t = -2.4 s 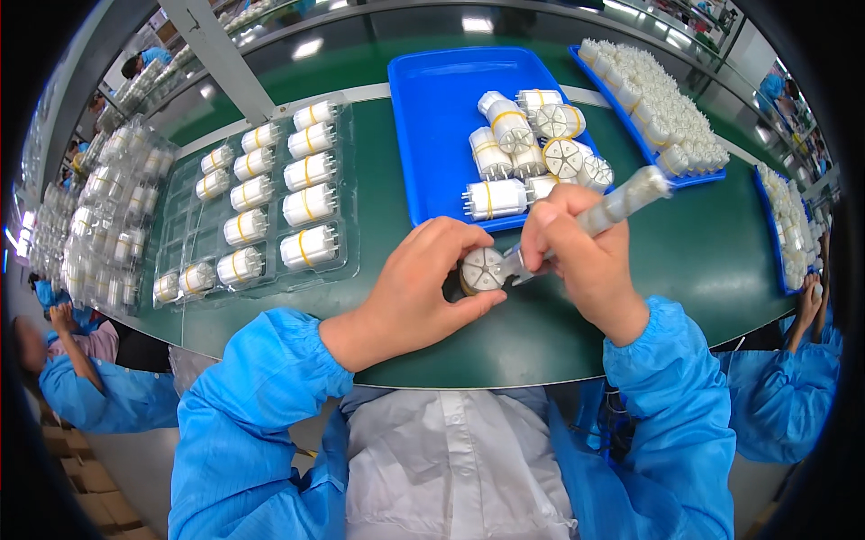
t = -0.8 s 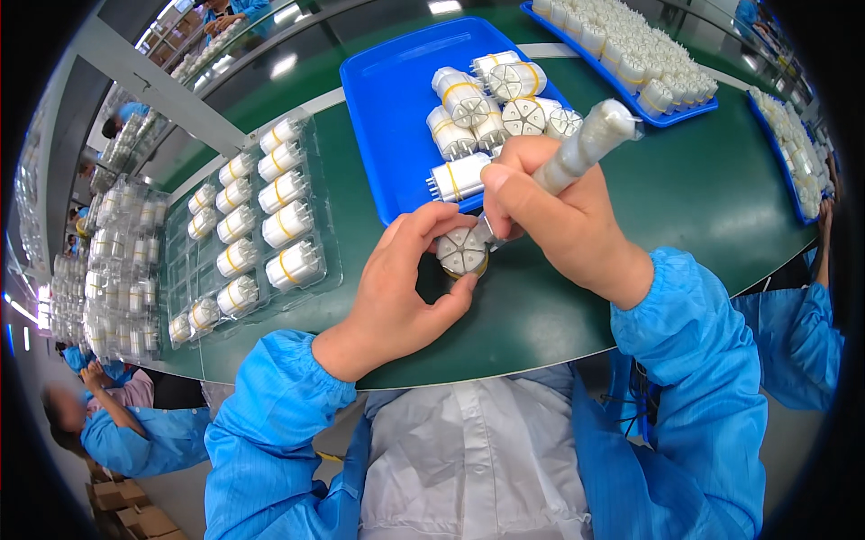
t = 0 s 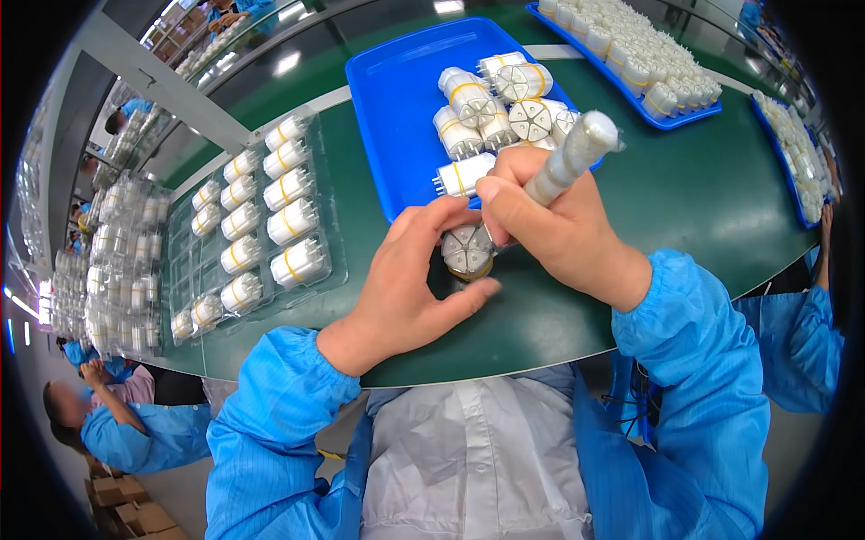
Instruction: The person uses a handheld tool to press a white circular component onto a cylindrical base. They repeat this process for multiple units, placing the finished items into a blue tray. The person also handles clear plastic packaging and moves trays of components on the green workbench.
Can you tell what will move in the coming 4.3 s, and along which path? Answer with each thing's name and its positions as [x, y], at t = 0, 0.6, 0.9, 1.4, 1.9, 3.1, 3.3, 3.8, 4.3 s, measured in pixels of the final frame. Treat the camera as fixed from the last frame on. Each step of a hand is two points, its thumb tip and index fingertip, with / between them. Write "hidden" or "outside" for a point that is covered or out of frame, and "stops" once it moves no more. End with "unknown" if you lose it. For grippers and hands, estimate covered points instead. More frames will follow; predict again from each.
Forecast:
blade tool with tape-wrapped handle: [551, 180] [565, 152] [579, 145] [602, 150] [575, 174] [571, 159] [562, 171] [567, 158] [575, 157]
white cylindrical unit with yellow band: [468, 251] [357, 242] [354, 241] stops
white cylindrical unit with yellow band: [466, 175] [466, 175] [466, 175] [454, 211] [471, 244] [476, 239] stops
left hand: [481, 280]/[465, 206] [356, 258]/[354, 212] [399, 214]/[407, 171] [460, 227]/[453, 178] [480, 271]/[473, 215] [480, 264]/[470, 201] stops
right hand: [481, 189]/[506, 220] [500, 147]/[523, 192] [516, 136]/[533, 181] [529, 136]/[543, 182] [497, 174]/[524, 212] [510, 158]/[524, 199] [494, 174]/[520, 209] [503, 165]/[518, 204] [509, 160]/[524, 200]

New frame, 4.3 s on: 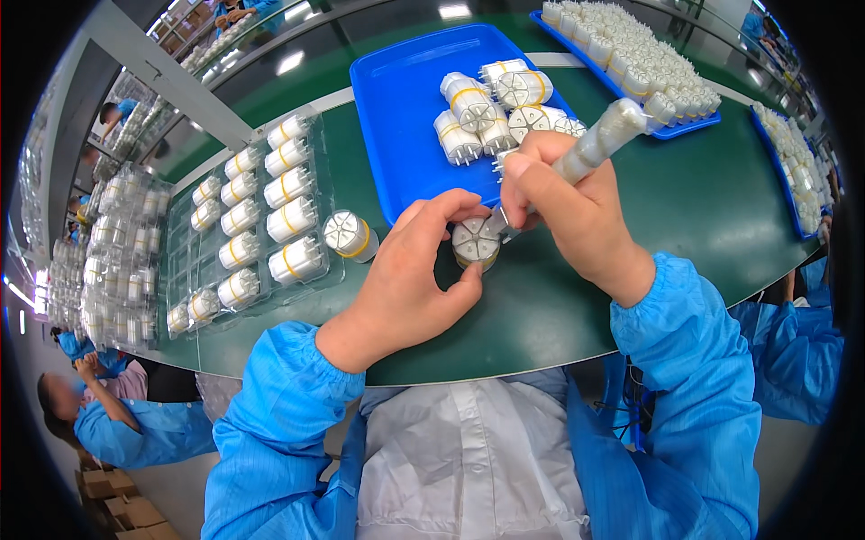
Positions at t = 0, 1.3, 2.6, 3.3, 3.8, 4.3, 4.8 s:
blade tool with tape-wrapped handle: [574, 163] [559, 171] [562, 205] [510, 238] [479, 205] [449, 204] [574, 160]
white cylindrical unit with yellow band: [350, 236] [343, 241] [197, 244] stops
white cylindrical unit with yellow band: [476, 242] [330, 276] [203, 273] stops
white cylindrical unit with yellow band: [470, 105] [470, 105] [470, 105] [470, 105] [455, 105] [435, 106] [440, 229]
left hand: [476, 268]/[476, 204] [348, 265]/[317, 212] [202, 236]/[198, 220] [215, 223]/[193, 200] [439, 136]/[490, 95] [414, 140]/[430, 84] [458, 263]/[455, 208]
right hand: [510, 164]/[523, 204] [497, 168]/[517, 209] [500, 198]/[525, 226] [455, 240]/[490, 247] [454, 226]/[472, 223] [440, 226]/[464, 217] [511, 165]/[517, 194]

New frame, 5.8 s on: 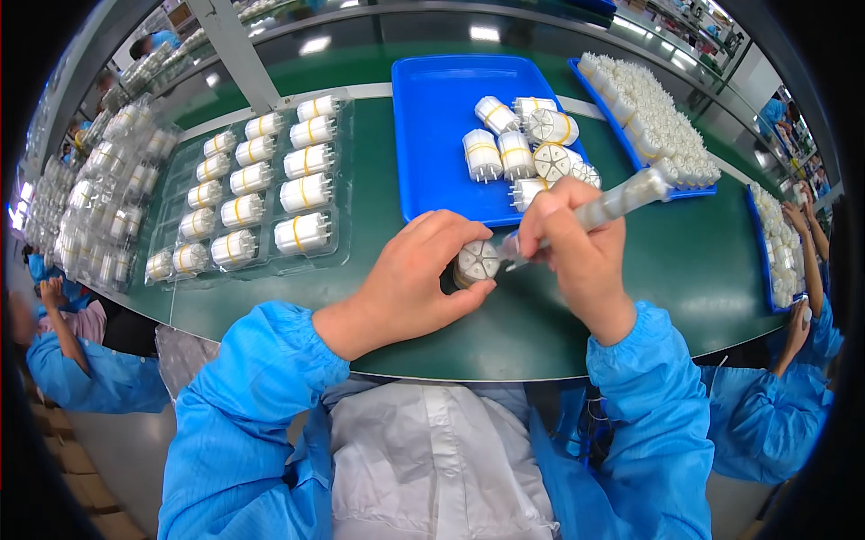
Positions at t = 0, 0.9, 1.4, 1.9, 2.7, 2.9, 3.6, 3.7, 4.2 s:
blade tool with tape-wrapped handle: [595, 213] [583, 226] [589, 212] [577, 219] [594, 204] [586, 207] [600, 194] stops
white cylindrical unit with yellow band: [477, 262] [481, 264] [484, 259] [485, 258] [481, 255] [486, 259] [369, 210] stops
left hand: [483, 283]/[486, 235] [493, 292]/[491, 238] [481, 282]/[488, 220] [484, 279]/[491, 218] [479, 280]/[487, 218] [481, 286]/[493, 222] [376, 225]/[374, 180] [375, 225]/[376, 181] [486, 177]/[495, 152]
right hand: [532, 202]/[542, 238] [523, 214]/[534, 246] [535, 200]/[542, 232] [524, 208]/[533, 238] [543, 193]/[547, 226] [537, 196]/[544, 228] [555, 175]/[557, 215] [558, 173]/[559, 214] [559, 171]/[557, 202]

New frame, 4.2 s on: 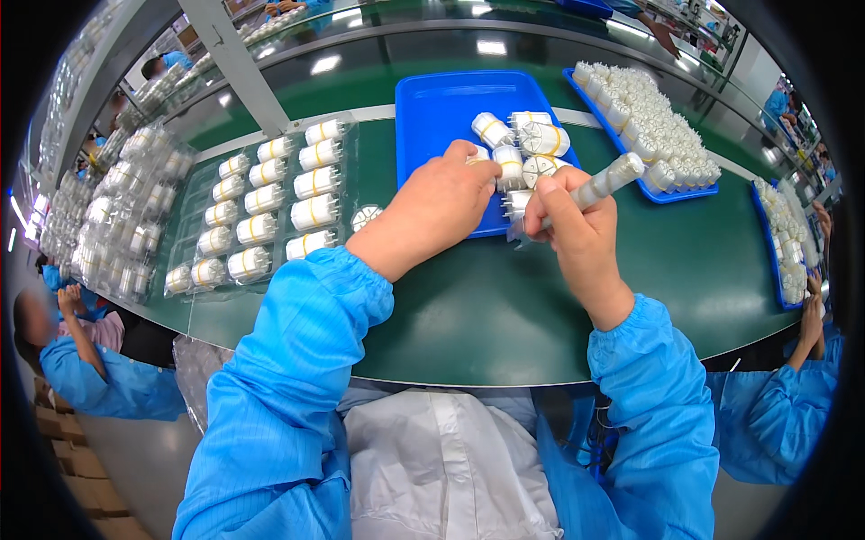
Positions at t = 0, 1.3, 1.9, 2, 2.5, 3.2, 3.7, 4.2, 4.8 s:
blade tool with tape-wrapped handle: [587, 194] [555, 235] [566, 216] [560, 223] [572, 215] [562, 216] [570, 222] [565, 221] [558, 235]
white cylindrical unit with yellow band: [368, 220] [368, 220] [368, 220] [368, 220] [368, 220] [368, 220] [368, 220] [368, 220] [325, 201]
white cylindrical unit with yellow band: [477, 158] [475, 270] [478, 274] [478, 274] [481, 271] [484, 273] [485, 274] [387, 282] [311, 242]
left hand: [479, 192]/[487, 167] [491, 299]/[478, 249] [485, 293]/[487, 250] [484, 292]/[487, 249] [486, 294]/[487, 235] [482, 295]/[490, 232] [486, 299]/[493, 235] [400, 296]/[397, 230] [314, 186]/[314, 169]
right hand: [541, 181]/[542, 210] [503, 225]/[517, 258] [514, 209]/[528, 243] [510, 216]/[523, 249] [518, 213]/[531, 244] [512, 214]/[527, 245] [517, 221]/[532, 250] [517, 212]/[525, 242] [516, 223]/[526, 248]

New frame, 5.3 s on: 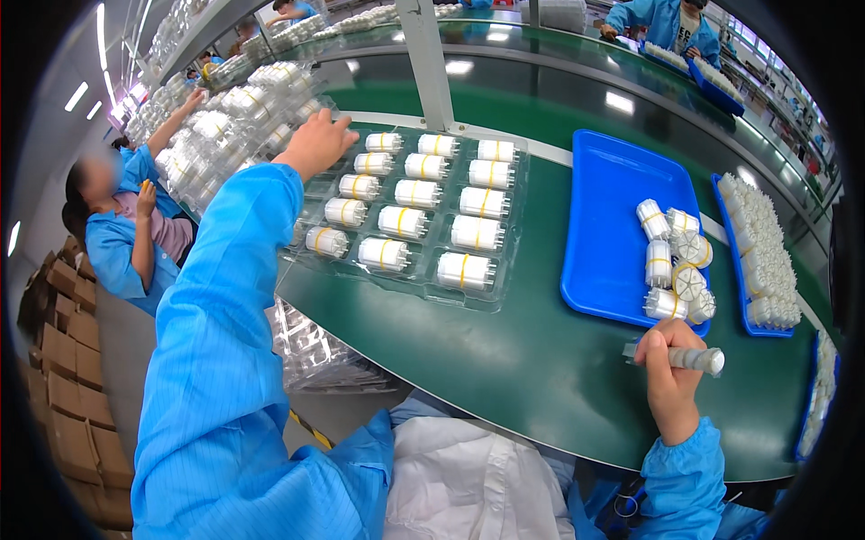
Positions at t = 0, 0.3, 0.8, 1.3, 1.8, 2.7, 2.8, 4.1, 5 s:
blade tool with tape-wrapped handle: [679, 358] [677, 373] [628, 372] [719, 341] [695, 348] [706, 345] [707, 344] [697, 344] [719, 320]
white cylindrical unit with yellow band: [442, 190] [406, 171] [353, 145] stops
white cylindrical unit with yellow band: [421, 219] [388, 197] [340, 164] stops
white cylindrical unit with yellow band: [653, 219] [653, 219] [656, 225] [605, 309] [604, 353] [603, 352] [603, 351] [610, 355] [538, 323]
left hand: [345, 134]/[342, 119] [387, 90]/[384, 90] [644, 223]/[667, 214] [604, 336]/[617, 286] [597, 379]/[616, 334] [594, 369]/[620, 326] [594, 370]/[621, 325] [596, 375]/[625, 323] [626, 267]/[655, 248]
right hand: [649, 332]/[650, 355] [635, 344]/[642, 366] [605, 351]/[623, 361] [681, 318]/[678, 344] [655, 328]/[654, 354] [668, 328]/[661, 355] [670, 326]/[664, 353] [660, 326]/[658, 352] [695, 294]/[686, 324]

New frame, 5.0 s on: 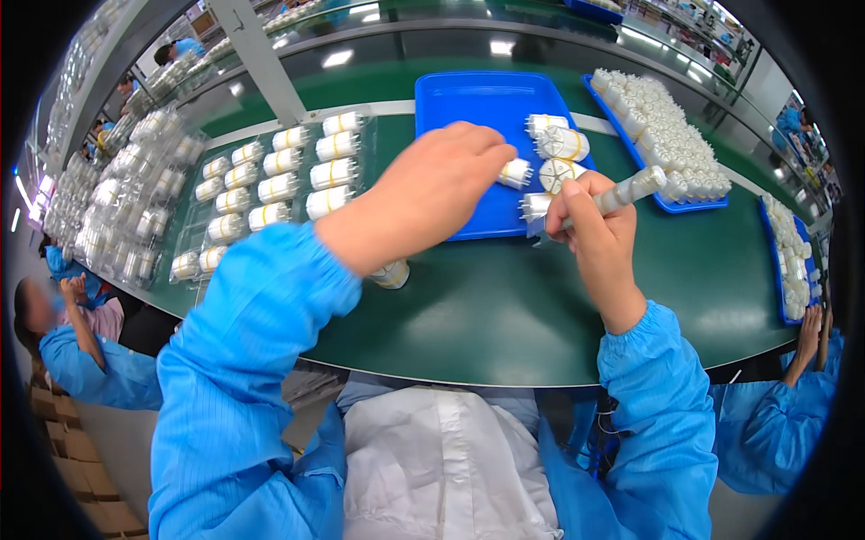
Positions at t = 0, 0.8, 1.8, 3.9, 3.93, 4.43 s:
blade tool with tape-wrapped handle: [605, 201] [633, 195] [595, 244] [608, 235] [604, 237] [599, 230]
white cylindrical unit with yellow band: [510, 171] [496, 183] [509, 281] [516, 284] [517, 284] [443, 336]
left hand: [482, 184]/[505, 155] [492, 204]/[508, 166] [516, 307]/[511, 258] [511, 311]/[519, 248] [513, 312]/[521, 249] [453, 347]/[456, 284]
right hand: [563, 183]/[567, 217] [598, 171]/[593, 204] [538, 233]/[553, 265] [554, 226]/[569, 255] [551, 228]/[567, 257] [555, 213]/[565, 249]

